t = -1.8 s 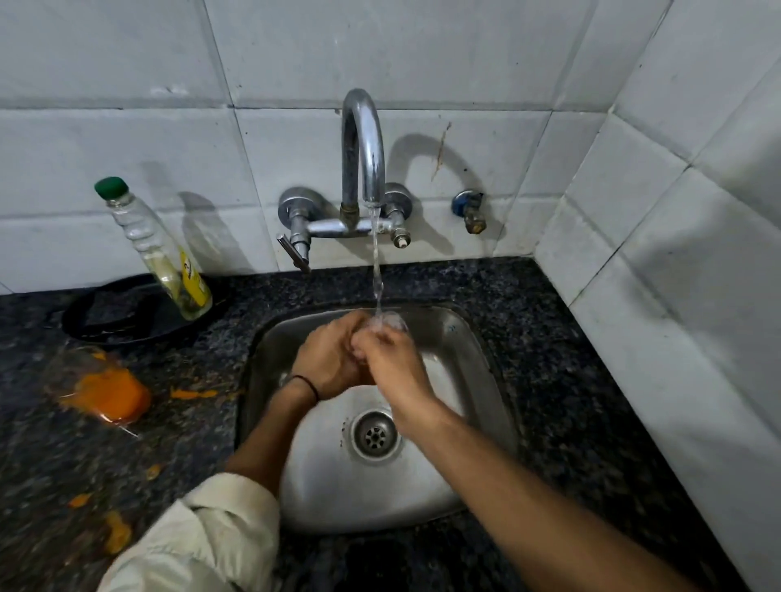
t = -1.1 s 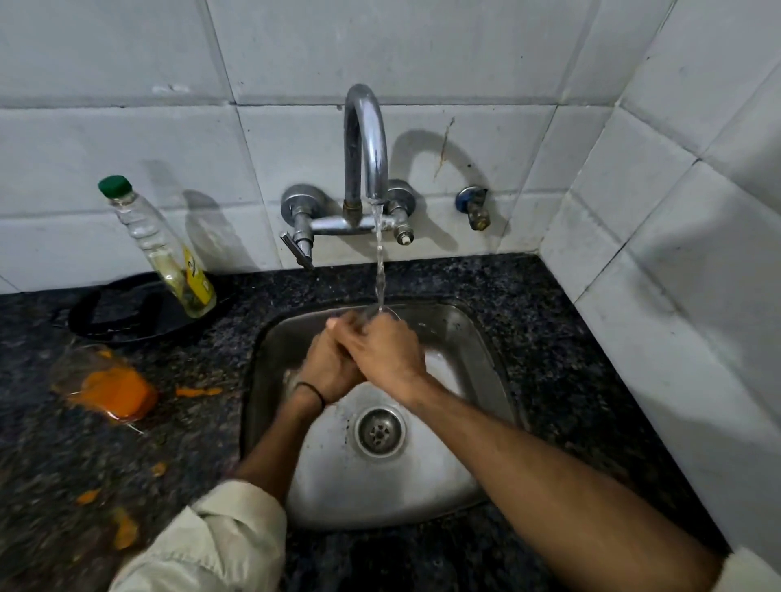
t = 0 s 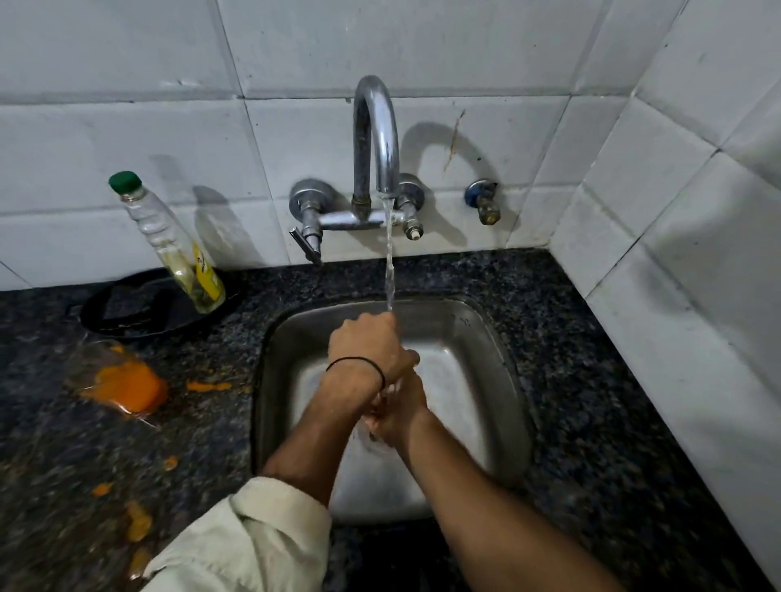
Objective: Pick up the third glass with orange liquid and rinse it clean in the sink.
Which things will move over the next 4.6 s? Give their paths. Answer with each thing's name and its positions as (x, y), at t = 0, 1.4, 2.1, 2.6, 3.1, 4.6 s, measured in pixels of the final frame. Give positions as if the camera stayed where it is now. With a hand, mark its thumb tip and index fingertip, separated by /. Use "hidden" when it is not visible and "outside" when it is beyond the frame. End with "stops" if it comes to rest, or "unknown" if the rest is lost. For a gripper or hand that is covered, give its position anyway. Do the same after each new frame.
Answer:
clear ribbed drinking glass: (381, 397) (384, 380) (382, 353) (381, 336) (380, 332) (367, 374)
left hand: (412, 350)/(392, 332) (415, 370)/(412, 343) (399, 325)/(393, 319) (379, 343)/(385, 323) (380, 332)/(381, 316) (366, 389)/(371, 359)
right hand: (394, 362)/(366, 362) (360, 314)/(385, 350) (366, 299)/(377, 331) (358, 369)/(344, 368) (361, 354)/(346, 354) (384, 339)/(387, 360)

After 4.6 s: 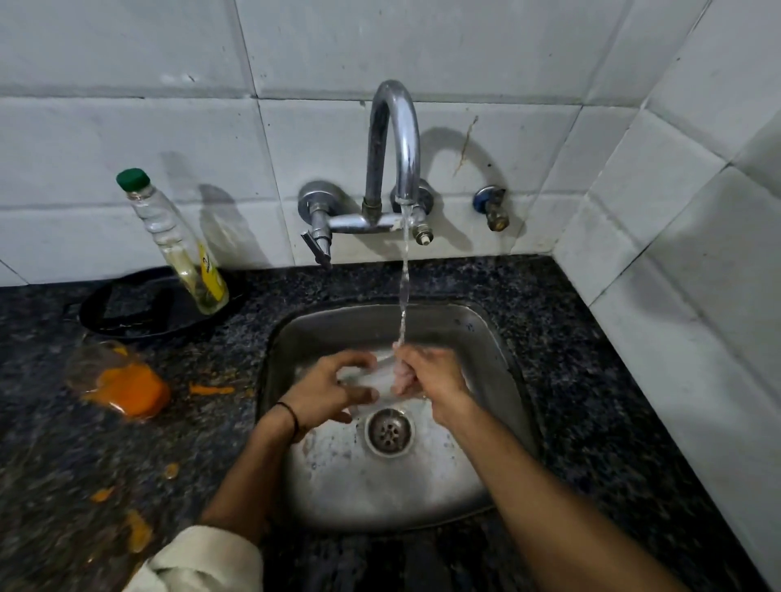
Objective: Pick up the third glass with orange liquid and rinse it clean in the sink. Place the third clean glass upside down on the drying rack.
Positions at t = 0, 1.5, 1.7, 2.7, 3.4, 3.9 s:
clear ribbed drinking glass: (376, 380) (377, 352) (386, 377) (300, 385) outside outside
left hand: (375, 395)/(380, 365) (404, 379)/(385, 327) (418, 393)/(397, 341) (200, 426)/(202, 408) outside outside
right hand: (393, 344)/(396, 365) (396, 347)/(373, 354) (407, 388)/(385, 391) (266, 445)/(292, 373) outside outside

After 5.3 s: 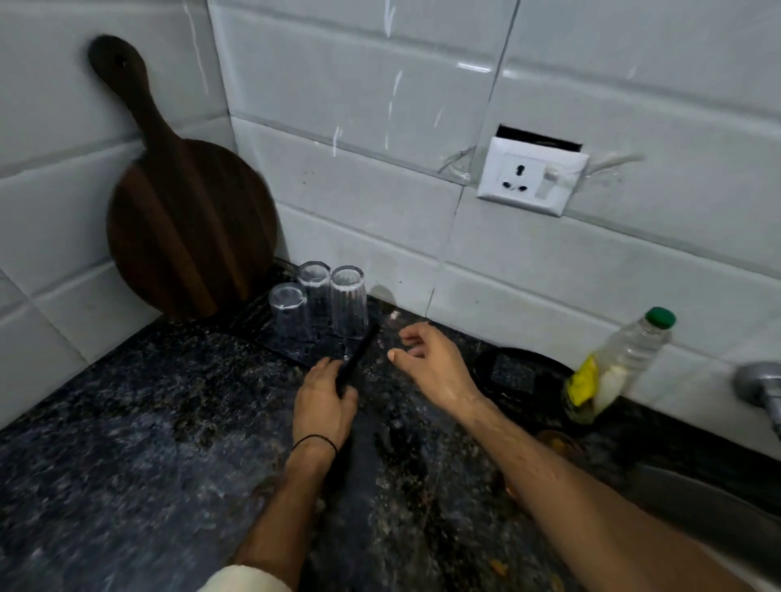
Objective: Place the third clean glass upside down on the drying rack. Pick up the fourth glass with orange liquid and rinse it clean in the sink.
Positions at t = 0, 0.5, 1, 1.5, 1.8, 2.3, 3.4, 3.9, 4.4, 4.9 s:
clear drinking glass: (547, 454) (540, 468) (532, 462) (643, 520) (741, 556) (777, 538) outside outside outside outside
left hand: (350, 386)/(340, 360) (485, 470)/(486, 445) (490, 507)/(486, 460) (579, 498)/(576, 480) outside/(750, 472) outside outside outside outside outside
right hand: (390, 353)/(401, 337) (552, 462)/(574, 437) (527, 477)/(542, 486) (651, 538)/(679, 566) (773, 578)/outside outside outside outside outside outside

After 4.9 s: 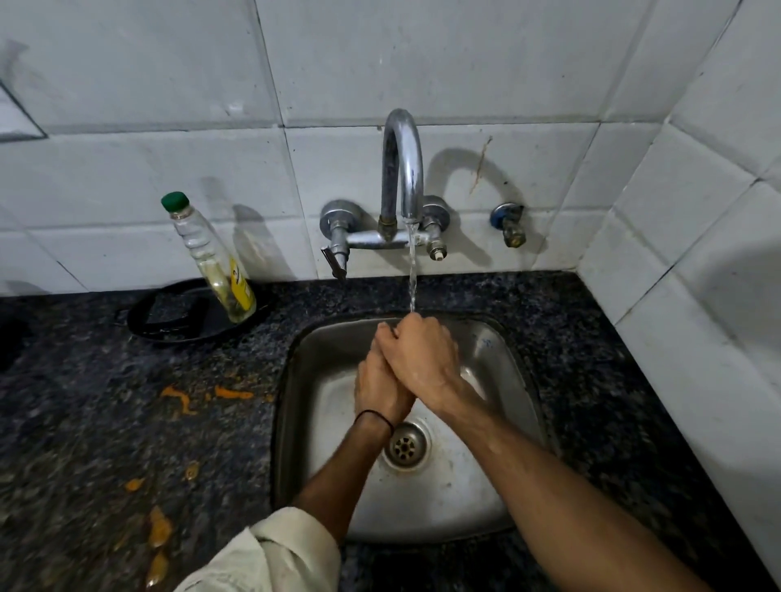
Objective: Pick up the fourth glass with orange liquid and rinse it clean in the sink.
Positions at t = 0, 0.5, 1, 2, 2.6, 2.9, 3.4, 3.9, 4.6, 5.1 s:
clear drinking glass: (404, 372) (405, 379) (401, 383) (388, 352) (401, 378) (395, 388) (400, 379) (400, 364) (405, 375) (402, 351)
left hand: (418, 351)/(406, 337) (431, 365)/(418, 347) (427, 373)/(419, 345) (404, 369)/(399, 337) (396, 388)/(392, 355) (404, 413)/(392, 374) (416, 362)/(408, 357) (428, 350)/(404, 333) (438, 367)/(431, 343) (425, 347)/(414, 336)
right hand: (383, 320)/(396, 345) (384, 320)/(400, 350) (377, 323)/(393, 355) (405, 386)/(369, 373) (408, 356)/(398, 363) (383, 353)/(386, 376) (381, 329)/(394, 356) (377, 310)/(397, 338) (380, 315)/(402, 349) (383, 292)/(396, 332)

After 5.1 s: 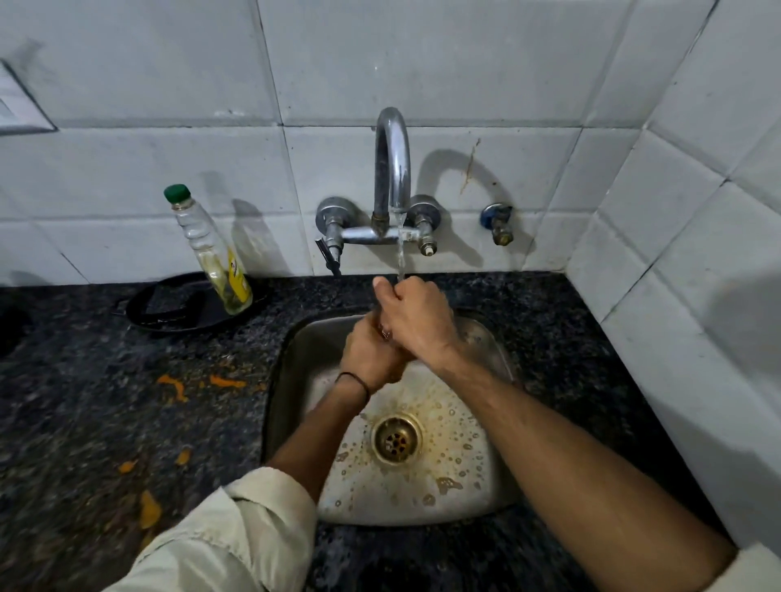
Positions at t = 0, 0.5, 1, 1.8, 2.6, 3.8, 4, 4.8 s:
clear drinking glass: (390, 338) (388, 351) (401, 347) (397, 353) (391, 368) (381, 373) (387, 351) (384, 342)
left hand: (413, 335)/(403, 325) (399, 337)/(392, 325) (420, 369)/(418, 332) (406, 377)/(400, 333) (410, 374)/(402, 361) (413, 372)/(413, 361) (414, 344)/(398, 327) (404, 358)/(400, 330)
right hand: (373, 280)/(385, 320) (373, 294)/(379, 332) (411, 367)/(391, 362) (397, 332)/(384, 339) (372, 329)/(382, 357) (370, 319)/(384, 347) (378, 302)/(392, 335) (398, 362)/(387, 366)

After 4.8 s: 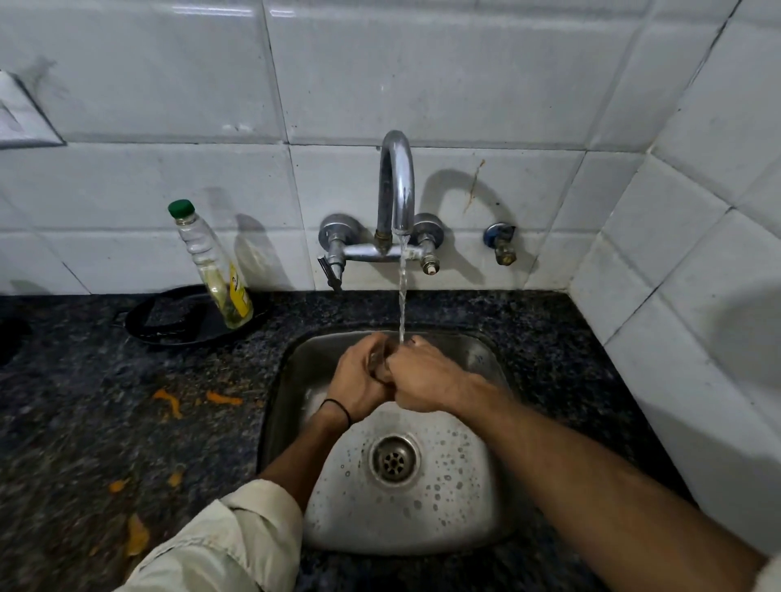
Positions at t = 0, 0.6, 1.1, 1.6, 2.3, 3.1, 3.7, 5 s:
clear drinking glass: (384, 363) (397, 391) (397, 388) (399, 378) (388, 361) (390, 380) (395, 391) (390, 376)
left hand: (404, 379)/(401, 350) (423, 374)/(411, 359) (432, 376)/(415, 352) (427, 383)/(415, 352) (403, 384)/(404, 346) (399, 353)/(387, 332) (416, 375)/(411, 367) (406, 409)/(403, 373)
right hand: (398, 383)/(387, 387) (377, 333)/(394, 364) (387, 331)/(395, 367) (383, 325)/(397, 357) (398, 385)/(383, 386) (374, 310)/(377, 348) (382, 335)/(393, 368) (423, 396)/(381, 387)

